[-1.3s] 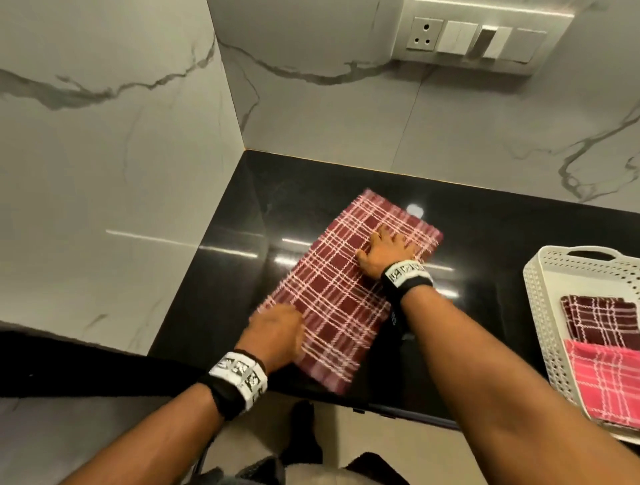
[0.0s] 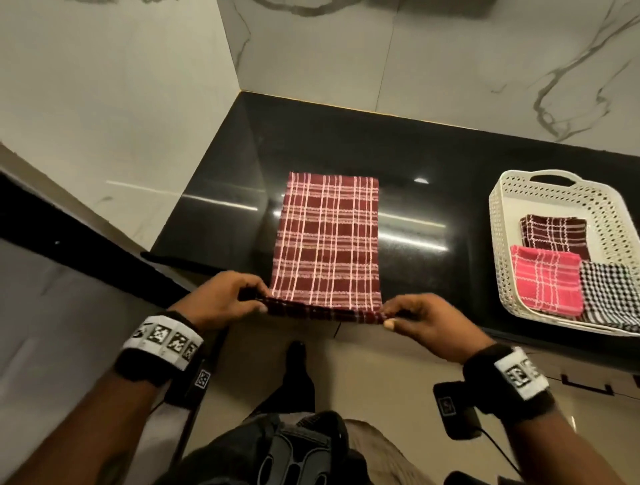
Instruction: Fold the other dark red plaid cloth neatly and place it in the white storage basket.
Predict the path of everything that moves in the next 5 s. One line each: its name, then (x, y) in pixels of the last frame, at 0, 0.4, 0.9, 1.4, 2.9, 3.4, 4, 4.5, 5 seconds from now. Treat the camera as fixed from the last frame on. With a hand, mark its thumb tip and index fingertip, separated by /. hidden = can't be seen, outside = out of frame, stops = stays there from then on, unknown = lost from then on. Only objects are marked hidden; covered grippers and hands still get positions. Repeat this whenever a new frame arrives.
dark red plaid cloth: (328, 248) (327, 228) (328, 229) (327, 227) (330, 248) (330, 245) (336, 241) (322, 238) (319, 260)
left hand: (264, 309)/(271, 300) (284, 189)/(286, 186) (291, 186)/(289, 183) (297, 218)/(298, 194) (288, 239)/(281, 243) (290, 223)/(275, 225) (310, 248)/(304, 216) (308, 267)/(320, 235) (297, 294)/(309, 271)
right hand: (384, 323)/(383, 320) (380, 197)/(378, 196) (374, 190)/(373, 191) (353, 220)/(366, 198) (378, 252)/(376, 262) (382, 236)/(388, 247) (352, 262)/(380, 232) (323, 284)/(332, 259) (336, 300)/(330, 271)

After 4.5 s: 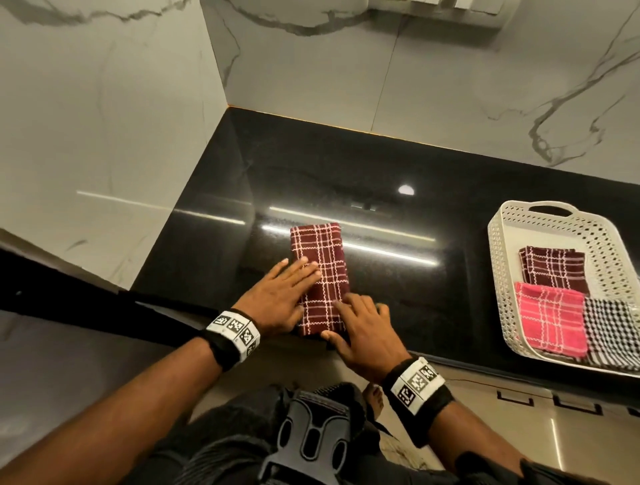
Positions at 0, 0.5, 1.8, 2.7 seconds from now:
dark red plaid cloth: (321, 277) (318, 298) (324, 269) (571, 258)
left hand: (306, 309)/(318, 272) (294, 336)/(307, 311) (323, 273)/(320, 240) (568, 240)/(568, 232)
right hand: (324, 331)/(332, 300) (337, 342)/(329, 311) (321, 282)/(348, 249) (593, 252)/(594, 237)

